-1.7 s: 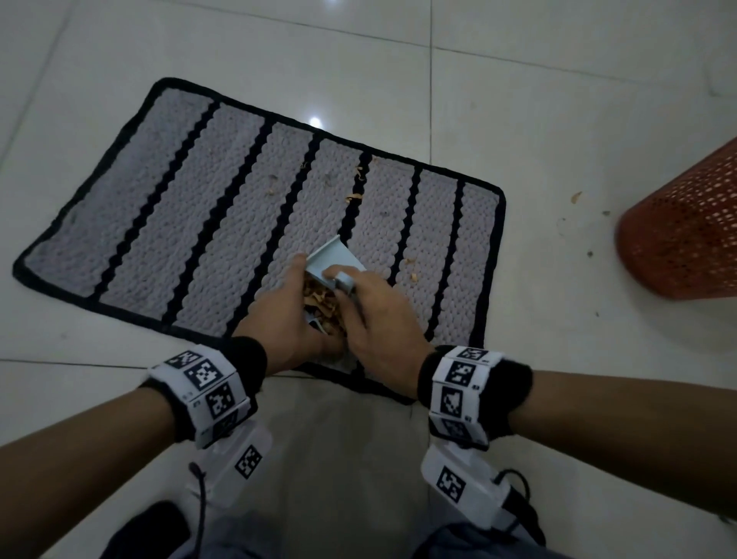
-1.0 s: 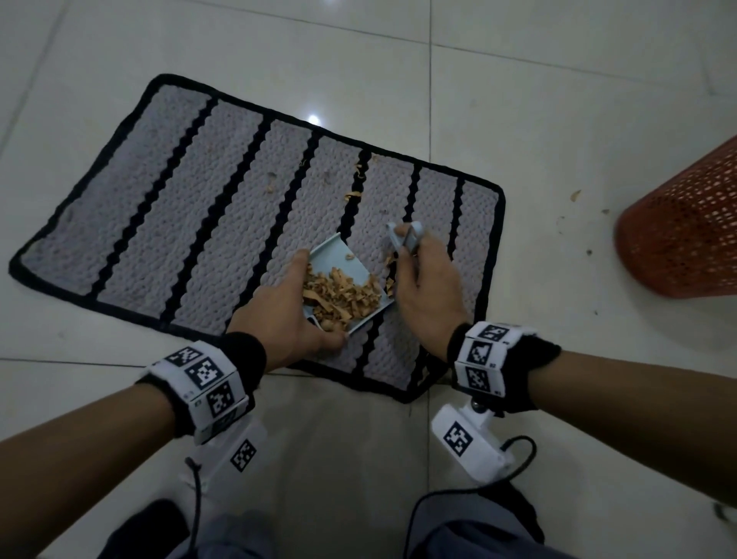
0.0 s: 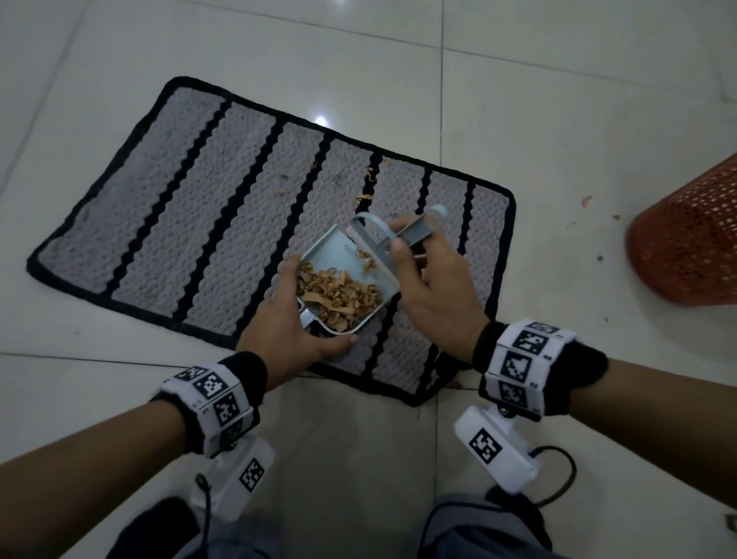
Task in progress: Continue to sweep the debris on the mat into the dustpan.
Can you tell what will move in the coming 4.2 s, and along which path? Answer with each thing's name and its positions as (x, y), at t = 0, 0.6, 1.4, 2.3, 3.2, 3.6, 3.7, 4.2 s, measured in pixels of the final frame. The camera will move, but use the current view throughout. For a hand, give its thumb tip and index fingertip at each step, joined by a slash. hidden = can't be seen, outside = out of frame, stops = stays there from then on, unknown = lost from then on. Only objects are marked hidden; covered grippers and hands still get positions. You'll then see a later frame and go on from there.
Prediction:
small light blue dustpan: (343, 280) (325, 259) (319, 246) (312, 271) (301, 270) (285, 274) (292, 279) (316, 289)
small blue hand brush: (386, 242) (368, 230) (383, 216) (362, 178) (400, 251) (376, 215) (385, 184) (377, 174)
pile of brown shavings: (337, 296) (323, 273) (317, 259) (310, 283) (297, 282) (282, 287) (289, 292) (312, 302)
left hand: (357, 337)/(298, 248) (348, 308)/(286, 240) (342, 290)/(287, 231) (335, 314)/(271, 254) (319, 317)/(258, 244) (308, 323)/(251, 253) (309, 329)/(255, 259) (332, 340)/(271, 261)
right hand: (397, 241)/(388, 232) (383, 221)/(372, 214) (400, 199)/(392, 192) (374, 178)/(367, 167) (411, 233)/(406, 241) (388, 202)/(379, 206) (400, 172)/(390, 173) (387, 175)/(384, 176)

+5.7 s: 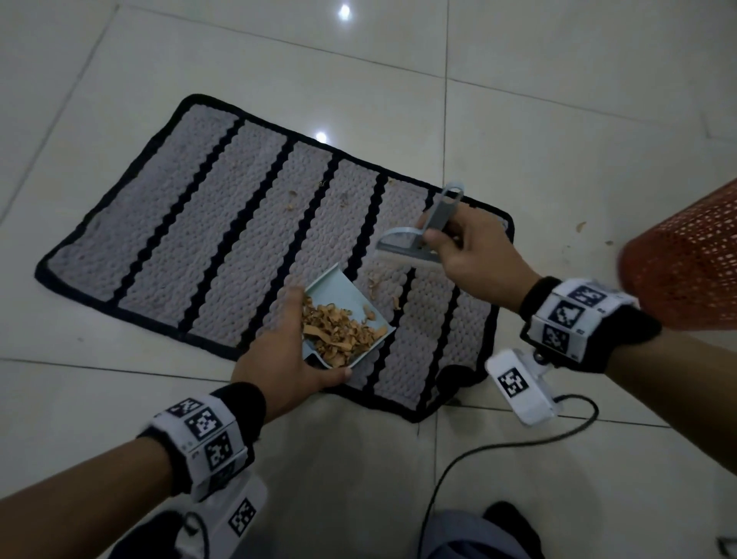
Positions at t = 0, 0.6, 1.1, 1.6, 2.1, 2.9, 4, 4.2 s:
small light blue dustpan: (343, 318) (345, 318) (348, 322) (347, 321) (345, 321) (282, 277) (275, 274) (276, 273)
small blue hand brush: (416, 240) (385, 297) (400, 263) (399, 262) (392, 287) (376, 193) (333, 159) (319, 179)
pile of brown shavings: (339, 331) (341, 330) (343, 332) (342, 332) (341, 332) (279, 286) stops
left hand: (353, 374)/(303, 284) (353, 374)/(303, 282) (358, 376)/(305, 284) (353, 375)/(304, 286) (352, 375)/(304, 284) (305, 320)/(236, 252) (299, 319)/(238, 248) (299, 319)/(237, 249)
right hand: (427, 231)/(418, 231) (395, 298)/(388, 293) (414, 263)/(407, 255) (425, 245)/(421, 246) (402, 264)/(399, 266) (392, 172)/(387, 175) (347, 160)/(341, 155) (330, 179)/(331, 184)

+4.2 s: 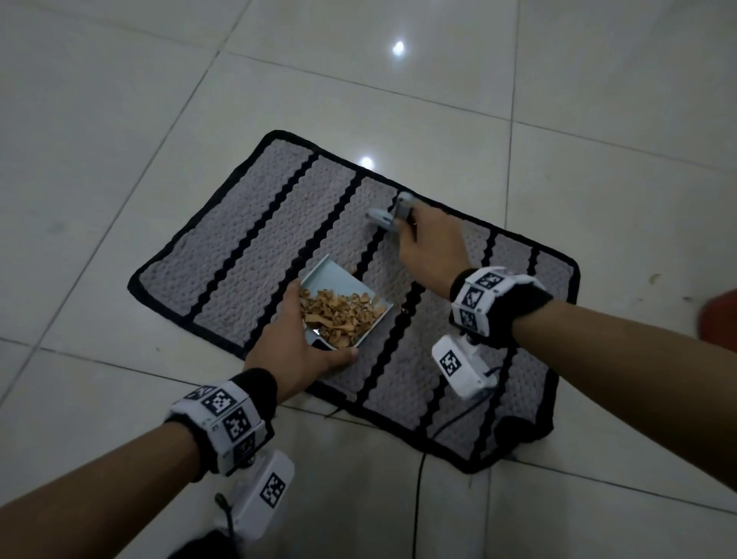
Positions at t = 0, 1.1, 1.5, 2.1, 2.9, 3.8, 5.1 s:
small light blue dustpan: (341, 304) (344, 327) (364, 339) (365, 342) (366, 346) (564, 321) (616, 316)
small blue hand brush: (389, 217) (427, 282) (458, 263) (427, 307) (448, 307) outside (696, 272)
pile of brown shavings: (339, 316) (338, 335) (358, 348) (359, 350) (360, 354) (537, 329) (599, 323)
left hand: (360, 353)/(304, 277) (348, 384)/(312, 293) (370, 394)/(325, 302) (373, 395)/(321, 304) (377, 401)/(322, 309) (543, 374)/(544, 281) (613, 355)/(589, 272)
right hand: (400, 217)/(400, 221) (442, 267)/(437, 274) (475, 252)/(469, 254) (436, 296)/(444, 316) (459, 301)/(462, 316) outside (711, 284)/(699, 280)

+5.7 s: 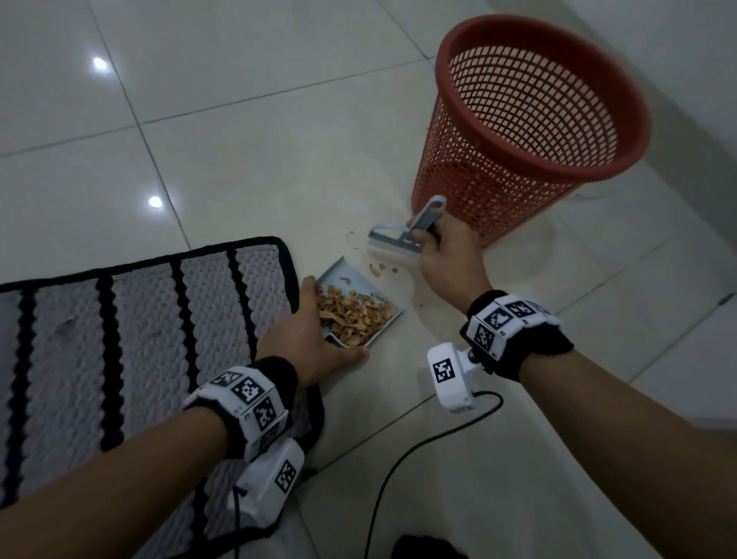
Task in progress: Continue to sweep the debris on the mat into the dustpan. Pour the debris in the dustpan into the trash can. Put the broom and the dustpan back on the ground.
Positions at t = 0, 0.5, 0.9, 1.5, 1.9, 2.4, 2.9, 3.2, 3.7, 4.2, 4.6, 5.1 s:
small light blue dustpan: (354, 304) (351, 301) (358, 302) (351, 267) (449, 61) (524, 34) (524, 35) (522, 31) (550, 48) (525, 55) (450, 14) (429, 121)
small blue hand brush: (402, 235) (372, 258) (401, 245) (400, 213) outside outside (580, 39) (590, 29) (605, 56) (604, 24) outside (422, 121)
pile of brown shavings: (351, 315) (354, 312) (356, 311) (345, 280) (460, 61) (552, 33) (533, 66) (538, 147) hidden hidden hidden hidden
left hand: (370, 351)/(315, 275) (372, 346)/(319, 273) (372, 347)/(319, 273) (364, 333)/(307, 225) (466, 133)/outside (518, 81)/outside (492, 91)/outside (494, 77)/outside (527, 103)/outside (527, 116)/outside (476, 123)/outside (397, 165)/(388, 74)
right hand: (420, 234)/(409, 231) (385, 251)/(386, 261) (419, 240)/(415, 245) (430, 193)/(423, 189) outside outside (635, 34)/(633, 3) (647, 11)/(641, 3) (672, 11)/(664, 18) outside (514, 25)/outside (410, 192)/(386, 165)

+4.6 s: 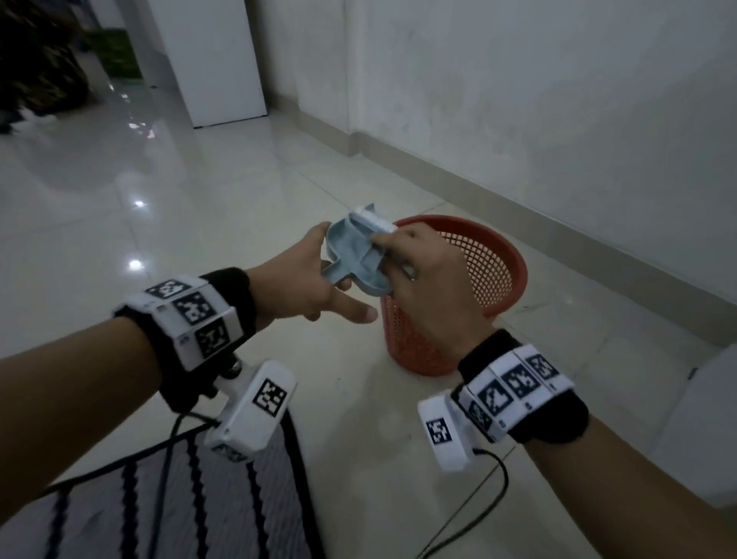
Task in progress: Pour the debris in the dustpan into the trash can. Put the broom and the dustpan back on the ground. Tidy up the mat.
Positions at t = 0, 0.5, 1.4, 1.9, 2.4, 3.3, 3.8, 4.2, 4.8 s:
small light blue dustpan: (357, 251) (363, 309) (493, 435) (501, 421) stops
small blue hand brush: (373, 227) (356, 311) (494, 434) (500, 421) stops
gray mat with black stripes: (179, 507) (179, 507) (179, 507) (179, 507) outside outside outside outside outside
left hand: (375, 316)/(355, 236) (328, 354)/(321, 298) (452, 485)/(462, 450) (439, 487)/(445, 459) outside outside outside/(32, 538) outside/(33, 526) outside/(43, 497)
right hand: (388, 257)/(378, 237) (345, 364)/(327, 350) (493, 481)/(493, 488) (460, 466)/(465, 468) outside outside/(118, 519) outside/(103, 499) (114, 556)/(108, 489) (130, 515)/(123, 457)

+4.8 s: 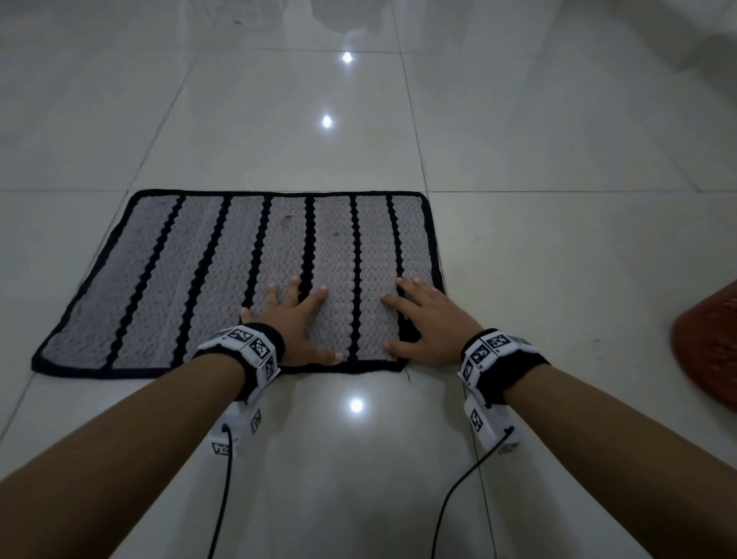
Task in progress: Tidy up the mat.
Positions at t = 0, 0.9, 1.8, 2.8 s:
right hand: (387, 345)/(385, 293) (411, 337)/(423, 302) (434, 376)/(457, 334) (447, 402)/(460, 351)

